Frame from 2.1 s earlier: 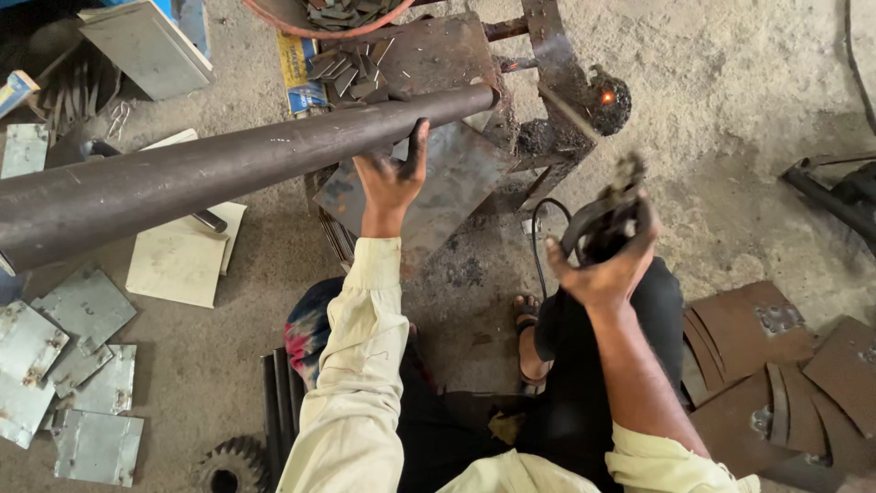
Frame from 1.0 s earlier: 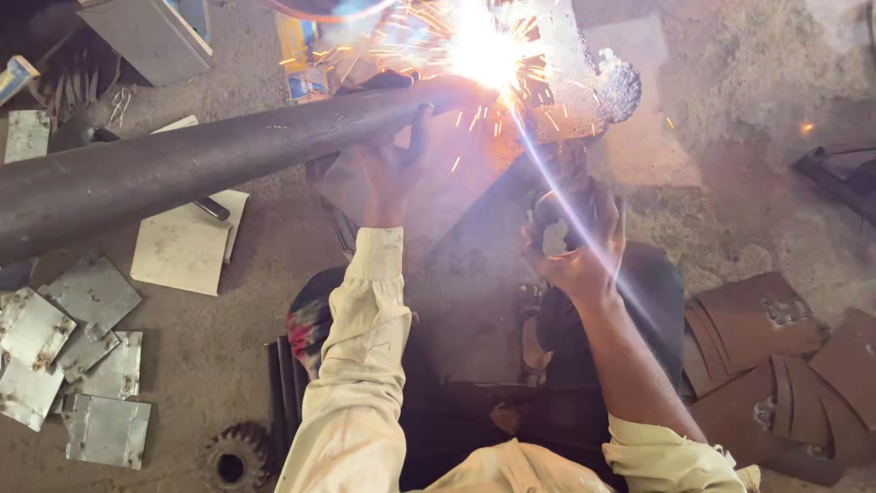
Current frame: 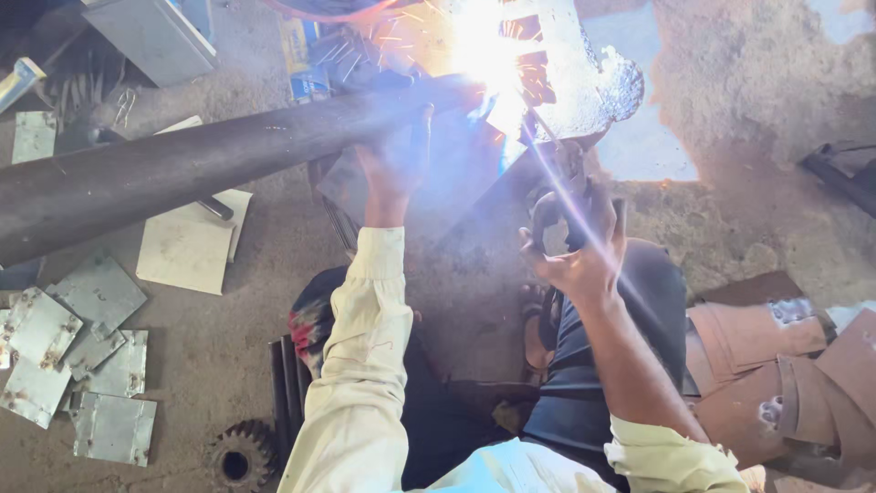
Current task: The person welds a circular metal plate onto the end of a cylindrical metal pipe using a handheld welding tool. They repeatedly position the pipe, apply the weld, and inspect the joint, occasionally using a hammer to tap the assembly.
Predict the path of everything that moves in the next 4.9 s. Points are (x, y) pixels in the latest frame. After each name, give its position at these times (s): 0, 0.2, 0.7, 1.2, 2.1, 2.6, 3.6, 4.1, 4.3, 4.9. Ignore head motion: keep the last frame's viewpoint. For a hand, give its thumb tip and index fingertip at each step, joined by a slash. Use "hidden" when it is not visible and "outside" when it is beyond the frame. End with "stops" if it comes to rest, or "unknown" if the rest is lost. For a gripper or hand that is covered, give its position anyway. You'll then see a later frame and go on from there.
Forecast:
welding electrode holder with rod: (568, 205) (567, 205) (570, 200) (565, 198) (565, 196) (597, 205) (569, 225) stops
left hand: (428, 113)/(408, 104) (426, 113)/(419, 106) (425, 113)/(385, 87) (433, 112)/(375, 90) (429, 110)/(410, 94) (425, 114)/(382, 93) (427, 111)/(384, 92) (426, 114)/(395, 91) (428, 109)/(407, 85) (427, 109)/(405, 85)
right hand: (530, 233)/(548, 197) (524, 234)/(538, 213) (526, 227)/(607, 191) (522, 228)/(593, 181) (527, 227)/(594, 187) (536, 224)/(624, 190) (525, 249)/(589, 206) (528, 240)/(588, 203) (525, 241)/(574, 204) (522, 241)/(581, 204)

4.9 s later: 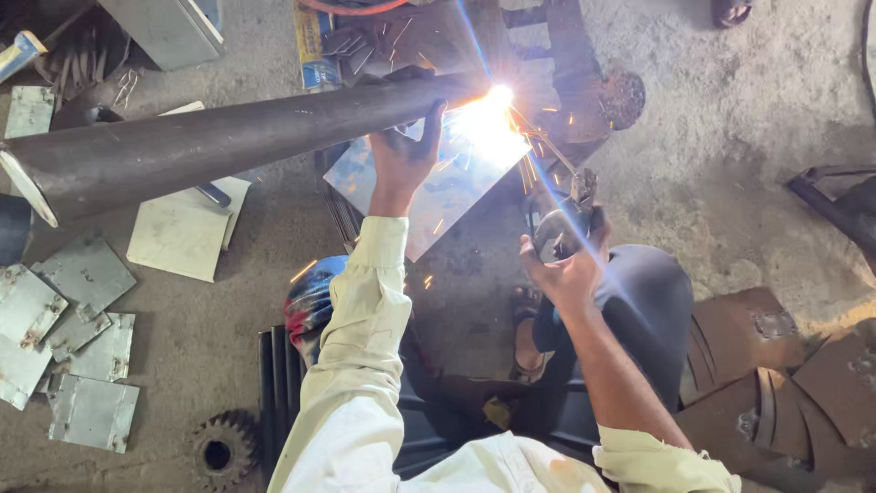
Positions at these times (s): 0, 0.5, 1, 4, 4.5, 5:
dark metal pipe with welded plate: (267, 131) (259, 134) (275, 158) hidden hidden hidden
welding electrode holder with rod: (572, 222) (619, 228) (598, 213) (531, 219) (532, 215) (733, 275)
left hand: (443, 103)/(424, 77) (432, 109)/(409, 91) (387, 93)/(360, 109) unknown
right hand: (526, 241)/(587, 207) (565, 236)/(650, 222) (557, 222)/(643, 209) (495, 237)/(534, 205) (496, 234)/(540, 198) (786, 284)/(734, 240)

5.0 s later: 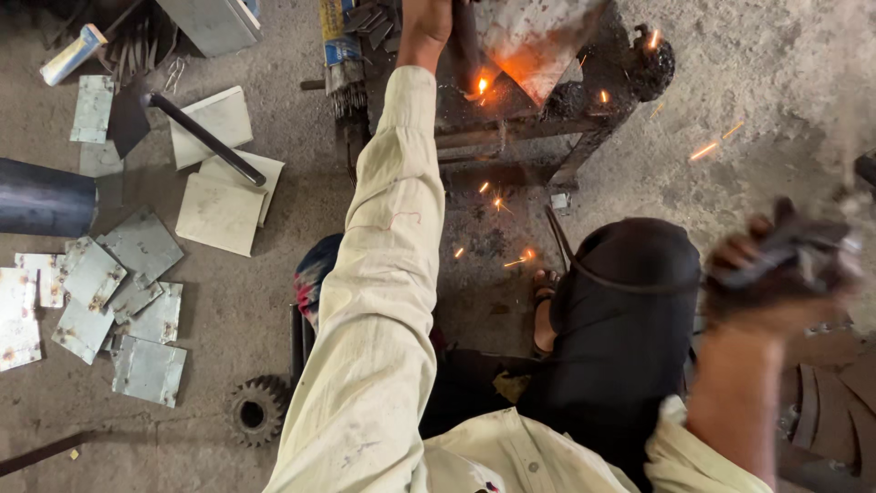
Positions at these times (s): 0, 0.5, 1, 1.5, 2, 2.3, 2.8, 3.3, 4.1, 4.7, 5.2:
dark metal pipe with welded plate: hidden (417, 28) (472, 144) (495, 271) (490, 262) (487, 262) (494, 269) (491, 266) (491, 264) stops
welding electrode holder with rod: (783, 263) (711, 364) (734, 346) (759, 326) stops
right hand: (834, 272)/(778, 221) (748, 344)/(712, 340) (830, 297)/(759, 312) (499, 301)/(504, 289) (483, 275)/(486, 282) (482, 282)/(484, 287) (486, 288)/(497, 281) (489, 283)/(493, 282) (485, 277)/(490, 281) (485, 273)/(490, 281) (481, 262)/(483, 273)

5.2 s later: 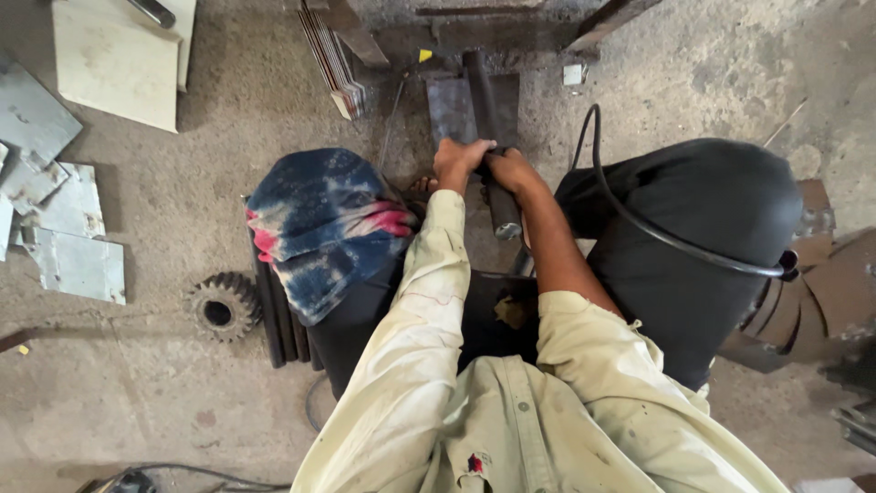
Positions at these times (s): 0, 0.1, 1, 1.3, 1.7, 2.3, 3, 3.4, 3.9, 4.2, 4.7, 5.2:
dark metal pipe with welded plate: (490, 144) (489, 143) (481, 151) (482, 151) (486, 154) (485, 151) (479, 164) (480, 161) (480, 161) (478, 166) (483, 167) (484, 156)
left hand: (491, 142)/(457, 150) (490, 144)/(456, 151) (487, 162)/(464, 168) (486, 161)/(460, 165) (498, 165)/(470, 172) (491, 153)/(464, 168) (485, 170)/(460, 177) (489, 170)/(460, 171) (491, 171)/(463, 174) (459, 150)/(441, 161) (488, 171)/(472, 184) (486, 155)/(458, 170)
right hand: (482, 152)/(481, 164) (480, 155)/(481, 166) (473, 175)/(478, 178) (473, 174)/(474, 176) (479, 178)/(477, 178) (479, 168)/(475, 176) (469, 182)/(469, 182) (474, 184)/(472, 188) (473, 186)/(474, 187) (478, 176)/(488, 180) (484, 174)/(495, 171) (483, 162)/(481, 168)

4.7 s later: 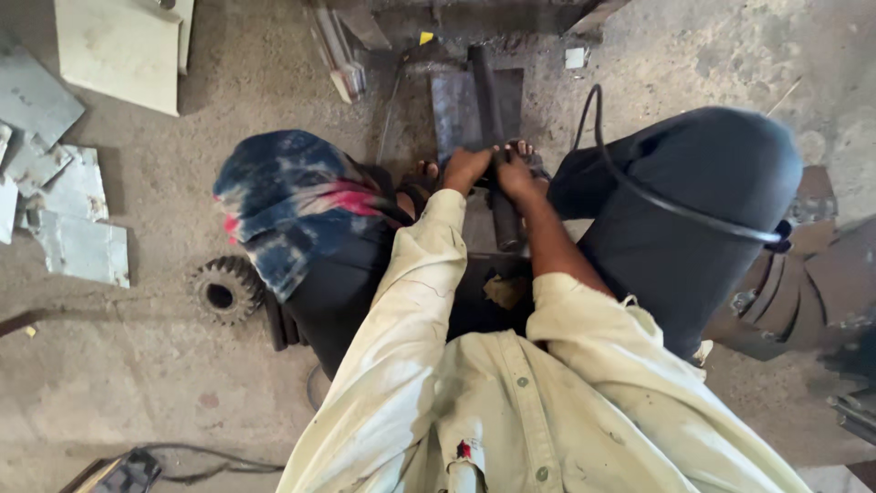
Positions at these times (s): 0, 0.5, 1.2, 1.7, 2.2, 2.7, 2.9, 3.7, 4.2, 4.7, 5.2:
left hand: (497, 149)/(481, 164) (496, 132)/(466, 148) (496, 141)/(472, 152) (497, 140)/(466, 144) (497, 145)/(473, 151) (493, 147)/(467, 152) (494, 146)/(464, 151) (491, 144)/(475, 153) (491, 146)/(473, 153) stops
right hand: (493, 152)/(504, 150) (492, 139)/(491, 146) (486, 154)/(487, 153) (486, 151)/(484, 155) (484, 155)/(485, 156) (481, 158)/(483, 157) (482, 159)/(484, 160) (479, 153)/(481, 155) (484, 156)/(501, 151) (481, 158)/(485, 167) (479, 160)/(484, 168)

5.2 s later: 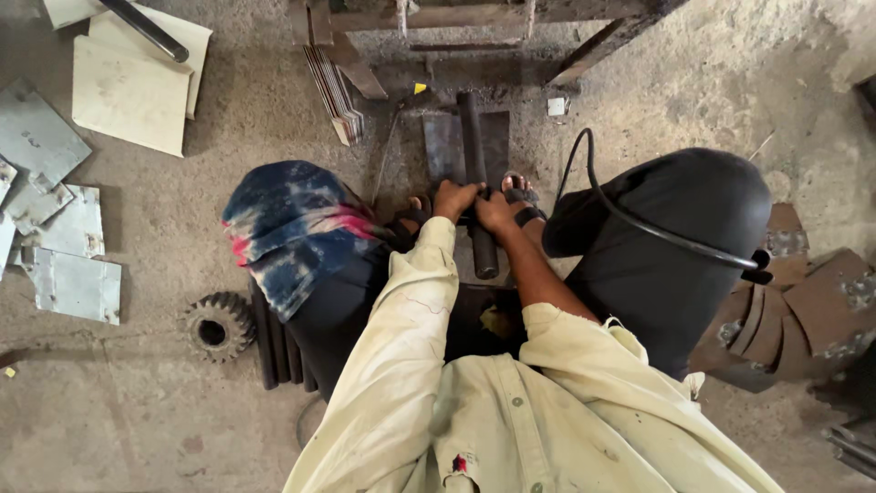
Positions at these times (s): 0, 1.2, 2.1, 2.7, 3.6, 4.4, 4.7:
dark metal pipe with welded plate: (476, 183) (476, 179) (482, 180) (513, 242) outside (770, 50) (858, 12)
left hand: (483, 182)/(462, 191) (437, 144)/(429, 164) (504, 190)/(494, 182) (517, 260)/(529, 238) outside outside outside
right hand: (472, 190)/(476, 198) (508, 148)/(503, 166) (518, 156)/(513, 166) (544, 167)/(525, 169) outside outside outside

